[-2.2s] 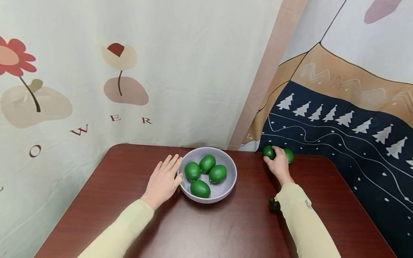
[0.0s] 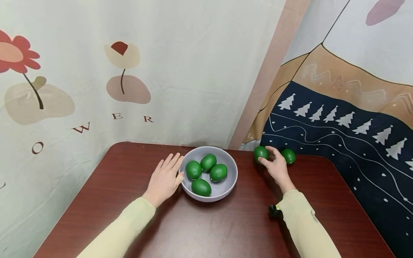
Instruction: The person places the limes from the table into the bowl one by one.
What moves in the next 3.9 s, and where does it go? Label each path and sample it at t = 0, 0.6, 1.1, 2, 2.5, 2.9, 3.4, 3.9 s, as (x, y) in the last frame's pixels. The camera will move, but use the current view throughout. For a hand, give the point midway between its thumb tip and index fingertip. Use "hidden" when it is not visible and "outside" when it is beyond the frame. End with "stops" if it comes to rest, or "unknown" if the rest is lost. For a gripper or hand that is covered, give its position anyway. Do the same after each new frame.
green lime: (261, 155) (257, 154) (255, 154) (247, 156) (240, 158) (234, 160) (228, 164) (221, 166)
right hand: (258, 153) (254, 152) (252, 152) (243, 154) (237, 157) (231, 159) (223, 162) (216, 166)

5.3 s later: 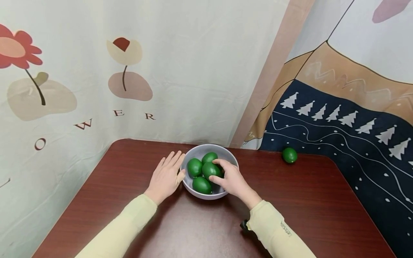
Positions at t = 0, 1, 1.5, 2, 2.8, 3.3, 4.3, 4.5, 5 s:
right hand: (206, 170) (206, 170) (213, 166) (224, 162) (245, 158) (259, 155) (280, 154) (282, 153) (287, 153)

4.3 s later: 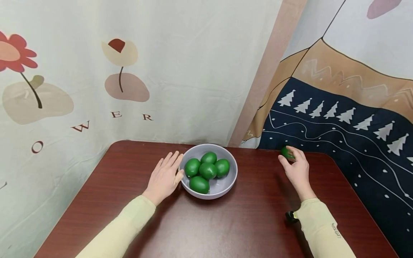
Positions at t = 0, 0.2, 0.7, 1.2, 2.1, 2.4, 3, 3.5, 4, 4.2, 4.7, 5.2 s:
green lime: (288, 153) (288, 153) (289, 153) (289, 153) (289, 153) (288, 152) (285, 154) (280, 157) (278, 160) (276, 161) (275, 164) (272, 168)
right hand: (278, 152) (281, 151) (286, 151) (288, 152) (284, 150) (283, 151) (280, 154) (274, 156) (272, 159) (271, 161) (269, 162) (266, 166)

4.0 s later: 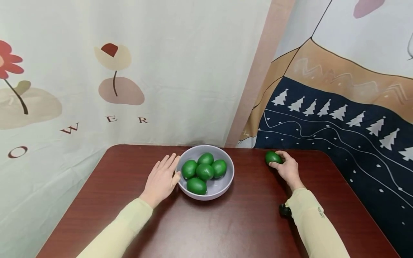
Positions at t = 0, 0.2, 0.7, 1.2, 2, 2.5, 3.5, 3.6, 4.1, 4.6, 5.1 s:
green lime: (274, 159) (272, 160) (271, 162) (268, 166) (265, 171) (262, 171) (256, 167) (256, 167) (249, 167) (243, 168) (237, 169)
right hand: (268, 158) (267, 160) (265, 162) (263, 165) (259, 171) (256, 171) (251, 167) (250, 166) (244, 167) (237, 168) (231, 168)

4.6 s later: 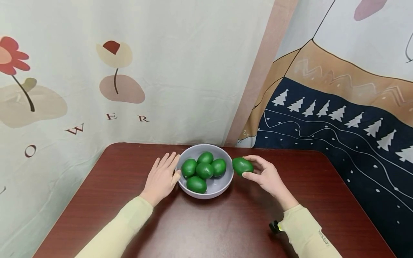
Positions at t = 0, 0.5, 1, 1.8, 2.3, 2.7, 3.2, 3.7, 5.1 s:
green lime: (243, 167) (237, 168) (232, 168) (224, 170) (220, 173) (220, 176) (219, 179) (216, 182) hidden
right hand: (237, 167) (231, 167) (226, 168) (219, 170) (216, 172) (216, 174) (214, 176) (212, 179) unknown

